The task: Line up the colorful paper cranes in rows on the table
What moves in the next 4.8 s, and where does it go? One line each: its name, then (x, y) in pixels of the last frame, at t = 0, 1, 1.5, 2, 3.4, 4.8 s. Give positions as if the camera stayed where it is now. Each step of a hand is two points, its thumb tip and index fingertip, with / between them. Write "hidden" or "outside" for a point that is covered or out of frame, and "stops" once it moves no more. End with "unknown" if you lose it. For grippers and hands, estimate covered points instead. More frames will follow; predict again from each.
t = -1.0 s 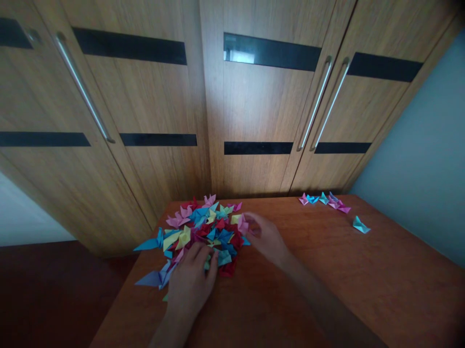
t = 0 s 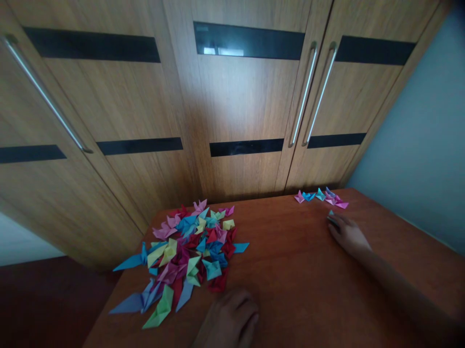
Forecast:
light teal paper boat: (327, 229) (286, 232) (286, 232) (286, 232) (280, 240) hidden
pink and blue paper boats: (304, 197) (297, 213) (295, 219) (295, 219) (283, 230) hidden
bunch of teal, purple and pink paper boats: (331, 198) (331, 198) (320, 200) (311, 201) (284, 222) (203, 219)
left hand: (251, 317)/(260, 321) (247, 314)/(257, 317) (244, 311)/(253, 315) (245, 310)/(255, 312) (291, 254)/(273, 219) (202, 235)/(192, 209)

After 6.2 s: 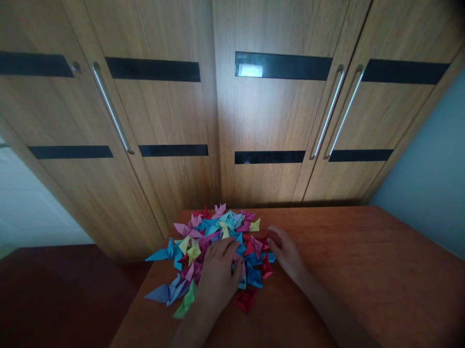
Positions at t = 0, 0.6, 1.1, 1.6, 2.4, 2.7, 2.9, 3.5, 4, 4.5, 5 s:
left hand: (238, 259)/(243, 245) (311, 336)/(307, 332) (297, 320)/(297, 323) (287, 307)/(290, 310) (291, 312)/(298, 311) (291, 312)/(297, 311) (292, 313)/(298, 311) (301, 333)/(300, 326) (301, 331)/(297, 329) stops
right hand: (268, 241)/(268, 229) (279, 252)/(277, 255) (281, 254)/(274, 253) (283, 253)/(275, 253) (281, 254)/(275, 256) (282, 253)/(275, 254) (283, 243)/(276, 238) (259, 233)/(253, 222) (260, 231)/(255, 224) (255, 227)/(250, 218) (266, 240)/(259, 233)

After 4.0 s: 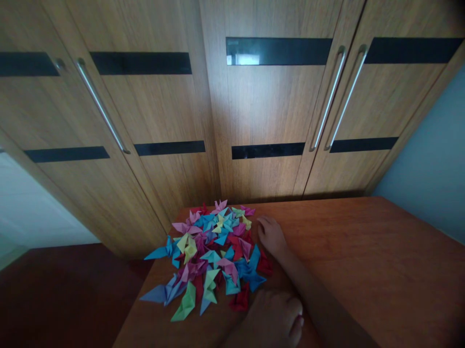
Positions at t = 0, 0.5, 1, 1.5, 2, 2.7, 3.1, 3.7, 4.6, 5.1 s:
red paper crane: (240, 301) (240, 301) (240, 301) (240, 301) (240, 301) (240, 301) (240, 301) (240, 301) (240, 301) (253, 297)
left hand: (302, 323)/(298, 321) (301, 323)/(298, 322) (300, 320)/(297, 322) (298, 320)/(296, 322) (297, 321)/(297, 322) (298, 322)/(298, 321) (296, 320)/(297, 320) (296, 323)/(297, 321) (233, 312)/(236, 297) (238, 315)/(244, 310)
right hand: (261, 226)/(256, 219) (256, 222)/(250, 213) (266, 235)/(259, 228) (271, 241)/(263, 232) (270, 241)/(263, 231) (272, 242)/(264, 233) (275, 240)/(268, 232) (278, 238)/(273, 238) stops

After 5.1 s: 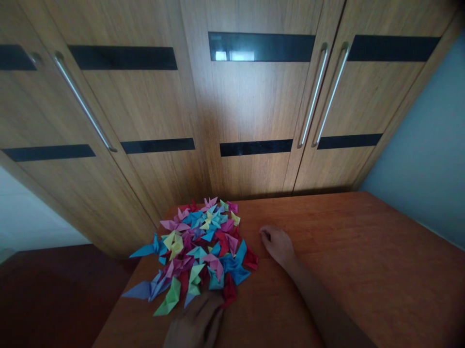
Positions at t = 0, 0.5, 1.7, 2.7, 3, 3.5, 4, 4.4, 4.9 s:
red paper crane: (229, 290) (237, 285) (254, 203) stops
left hand: (219, 308)/(226, 303) (226, 304)/(235, 301) (256, 205)/(255, 207) (257, 202)/(258, 201) (252, 222)/(256, 221) (230, 269)/(235, 272) (229, 273)/(234, 277) (230, 273)/(235, 274) (229, 268)/(237, 272)

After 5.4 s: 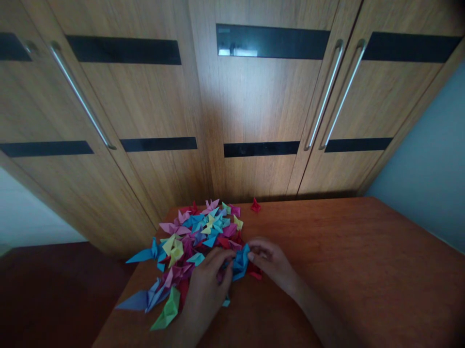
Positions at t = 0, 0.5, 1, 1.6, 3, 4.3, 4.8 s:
blue paper crane: (240, 261) (243, 260) (243, 260) (248, 257) hidden (265, 205) (265, 205)
left hand: (229, 263)/(238, 257) (233, 263)/(239, 254) (233, 264)/(237, 261) (238, 266)/(242, 261) (273, 208)/(271, 201) (257, 321)/(272, 311) (267, 322)/(273, 318)
right hand: (249, 256)/(246, 252) (250, 255)/(248, 258) (251, 253)/(249, 256) (256, 245)/(252, 252) (265, 244)/(259, 247) (262, 218)/(261, 215) (262, 217)/(261, 216)

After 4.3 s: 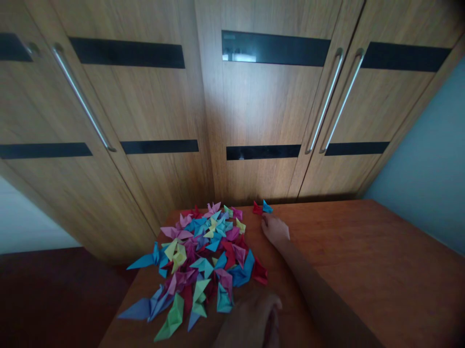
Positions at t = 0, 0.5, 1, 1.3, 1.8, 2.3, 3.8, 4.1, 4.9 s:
red paper crane: (259, 274) (259, 274) (259, 274) (259, 274) (259, 274) (259, 274) (265, 256) (267, 243) (275, 278)
left hand: (265, 327)/(280, 316) (274, 329)/(281, 325) (273, 327)/(282, 320) (273, 327)/(282, 319) (272, 326)/(281, 320) (272, 323)/(280, 319) (259, 275)/(265, 272) (256, 250)/(263, 244) (278, 290)/(276, 277)
right hand: (265, 221)/(263, 218) (265, 220)/(263, 219) (272, 219)/(271, 219) (272, 218)/(272, 218) (271, 219)/(271, 218) (271, 221)/(271, 218) (268, 246)/(261, 240) (286, 235)/(274, 234) (274, 243)/(270, 245)

